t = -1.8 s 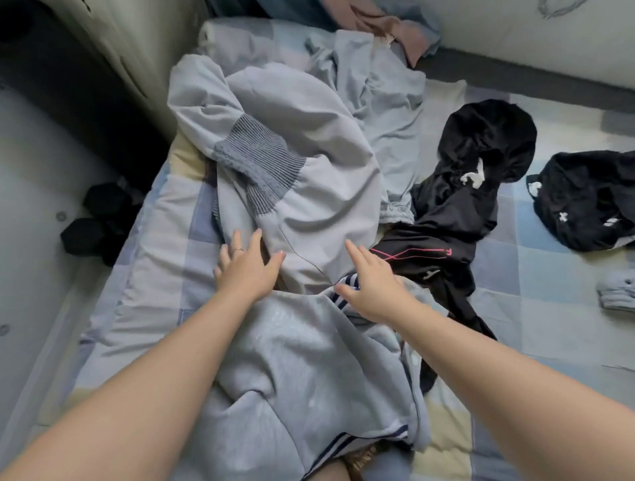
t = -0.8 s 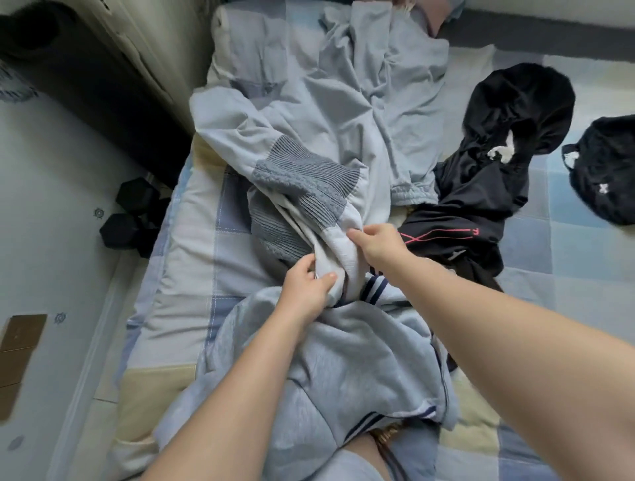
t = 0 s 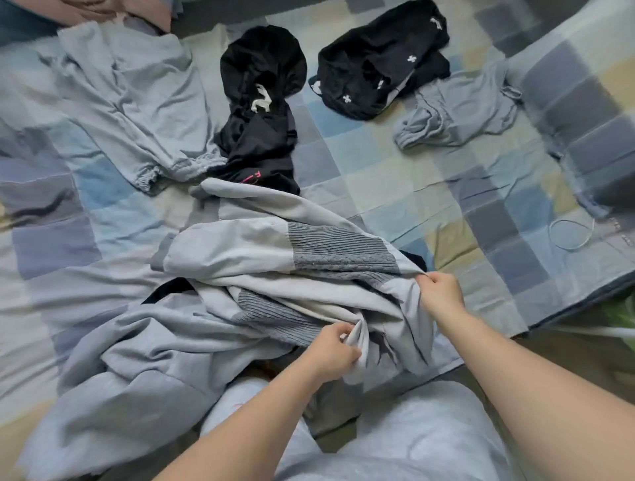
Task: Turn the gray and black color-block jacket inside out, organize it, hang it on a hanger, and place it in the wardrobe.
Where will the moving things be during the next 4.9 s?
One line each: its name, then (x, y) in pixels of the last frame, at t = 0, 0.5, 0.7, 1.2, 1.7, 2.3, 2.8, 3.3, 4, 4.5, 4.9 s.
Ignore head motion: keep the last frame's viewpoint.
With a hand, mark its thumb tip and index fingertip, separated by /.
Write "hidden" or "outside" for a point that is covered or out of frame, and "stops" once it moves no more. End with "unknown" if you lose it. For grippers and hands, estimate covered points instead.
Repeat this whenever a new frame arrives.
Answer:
gray and black color-block jacket: (308, 273) (298, 284) (298, 284) (306, 281) (318, 302) (336, 299) (388, 336) (361, 386) (340, 230) (489, 179) outside
left hand: (355, 351)/(360, 334) (275, 294)/(274, 285) (212, 252)/(213, 248) (196, 230)/(196, 222) (208, 250)/(218, 242) (311, 246)/(290, 223) (355, 275)/(358, 293) unknown
right hand: (420, 280)/(430, 289) (339, 257)/(340, 254) (282, 230)/(283, 224) (224, 199)/(212, 171) (244, 203)/(241, 206) (340, 193)/(322, 189) unknown

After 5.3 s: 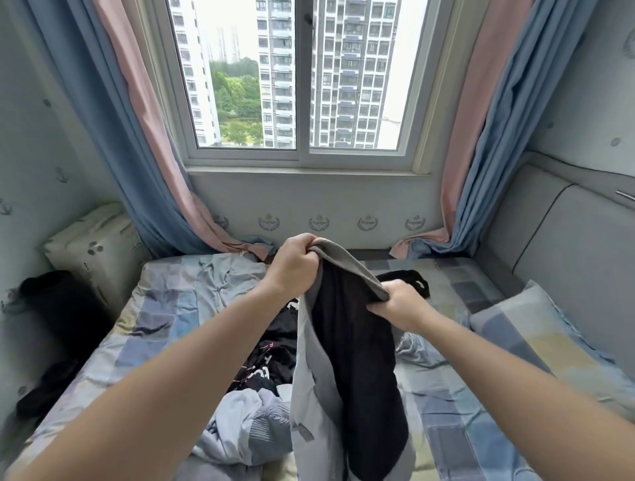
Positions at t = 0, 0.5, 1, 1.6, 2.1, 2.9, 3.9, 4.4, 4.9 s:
gray and black color-block jacket: (347, 372) (333, 385) (340, 397) (327, 406) (338, 403) (334, 398) (354, 405) (339, 410) (330, 400)
left hand: (308, 253)/(329, 252) (301, 289)/(296, 281) (336, 294)/(333, 303) (301, 282)/(314, 280) (363, 337)/(361, 314) (333, 289)/(333, 290) (370, 346)/(366, 304) (344, 296)/(340, 308) (325, 293)/(338, 298)
right hand: (371, 310)/(375, 312) (386, 304)/(401, 315) (344, 307)/(354, 301) (358, 356)/(359, 361) (359, 287)/(349, 291) (346, 355)/(359, 340) (365, 299)/(361, 311) (364, 382)/(367, 385) (376, 409)/(373, 422)

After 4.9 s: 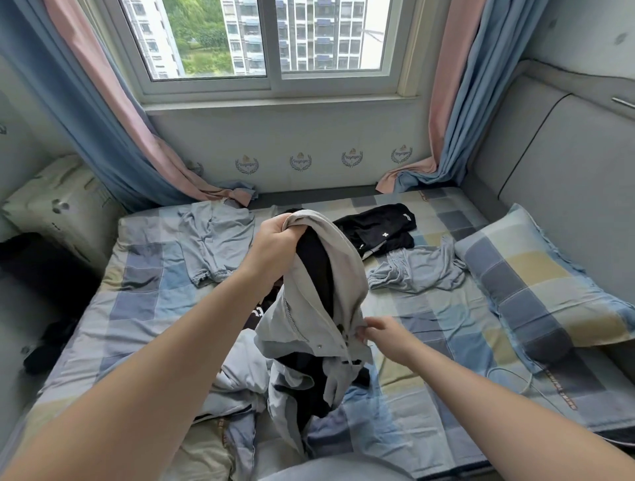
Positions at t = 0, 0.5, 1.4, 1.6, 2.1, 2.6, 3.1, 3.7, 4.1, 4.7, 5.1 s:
gray and black color-block jacket: (316, 327) (321, 340) (309, 337) (313, 337) (342, 345) (328, 355) (280, 354) outside outside hidden hidden
left hand: (301, 224)/(315, 227) (327, 311)/(316, 272) (314, 270)/(319, 257) (295, 269)/(309, 261) (358, 290)/(354, 283) (299, 275)/(312, 270) (260, 263)/(268, 266) (322, 465)/(314, 462) outside unknown
right hand: (361, 331)/(359, 343) (370, 250)/(369, 266) (344, 300)/(340, 299) (363, 278)/(369, 286) (330, 241)/(339, 251) (342, 291)/(354, 286) (343, 329)/(354, 332) outside unknown

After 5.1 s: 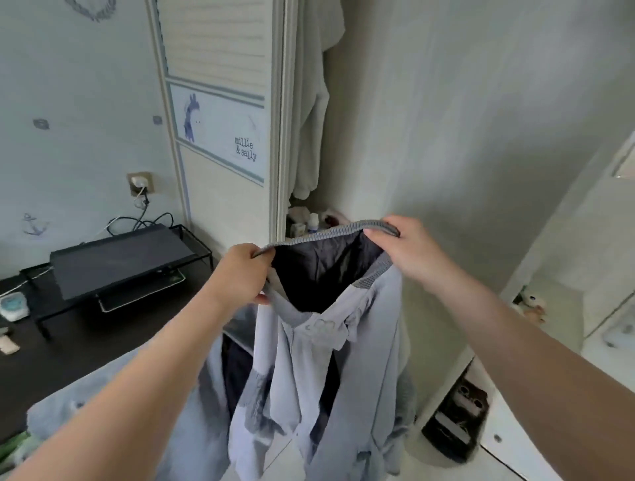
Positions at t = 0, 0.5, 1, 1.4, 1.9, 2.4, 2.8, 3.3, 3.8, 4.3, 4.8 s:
gray and black color-block jacket: (322, 357) (371, 181) (448, 63) (467, 44) (461, 40) (436, 44) (396, 69) (321, 55) outside hidden hidden
left hand: (269, 252)/(269, 270) (353, 58)/(357, 84) outside outside outside outside outside outside unknown
right hand: (365, 229)/(376, 245) (450, 53)/(461, 62) outside outside outside outside outside outside outside unknown

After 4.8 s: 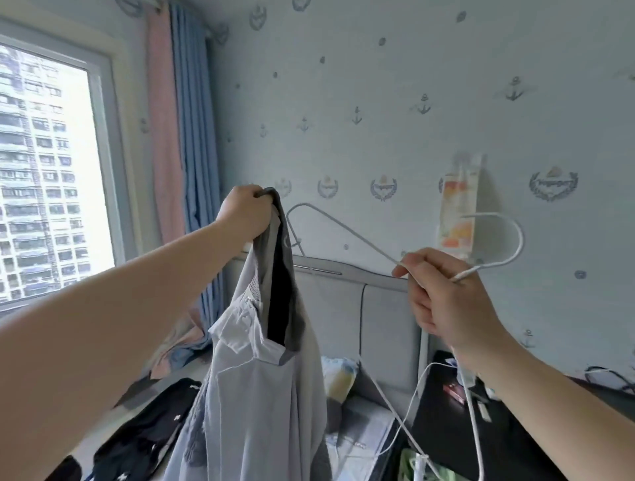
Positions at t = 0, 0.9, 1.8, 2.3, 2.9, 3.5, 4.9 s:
gray and black color-block jacket: (260, 367) outside outside outside outside outside outside
white wire hanger: (402, 327) (226, 478) (219, 455) (215, 453) (201, 426) (184, 446) (192, 438)
left hand: (262, 198)/(270, 208) (167, 419)/(168, 422) (179, 430)/(178, 441) (194, 439)/(191, 452) (183, 434)/(164, 456) (164, 452)/(141, 475) (173, 466)/outside
right hand: (405, 259)/(399, 281) (226, 442)/(229, 466) (221, 436)/(223, 442) (249, 442)/(243, 452) outside/(203, 480) outside (200, 446)/(193, 446)

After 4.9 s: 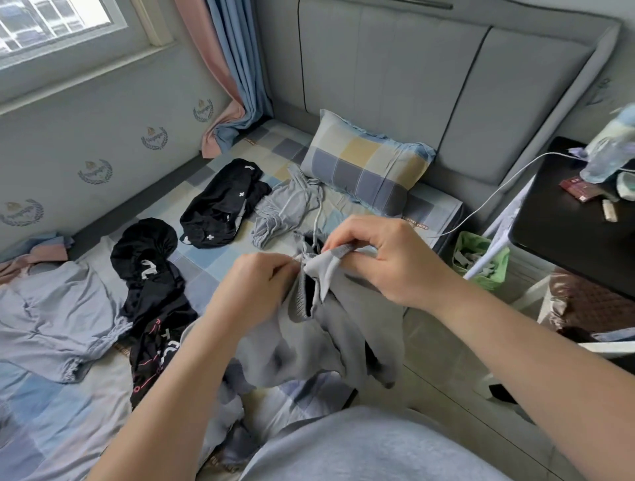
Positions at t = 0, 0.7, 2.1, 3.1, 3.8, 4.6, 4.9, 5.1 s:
gray and black color-block jacket: (317, 327) (335, 307) (357, 317) (367, 310) outside hidden hidden hidden
white wire hanger: (317, 243) (349, 231) (364, 226) (404, 229) outside hidden hidden hidden
left hand: (293, 265)/(290, 285) (247, 231)/(254, 228) (297, 226)/(302, 218) (357, 222)/(362, 218) outside unknown
right hand: (338, 257)/(330, 258) (367, 236)/(362, 241) (351, 212)/(380, 242) (508, 305)/(510, 308) outside unknown

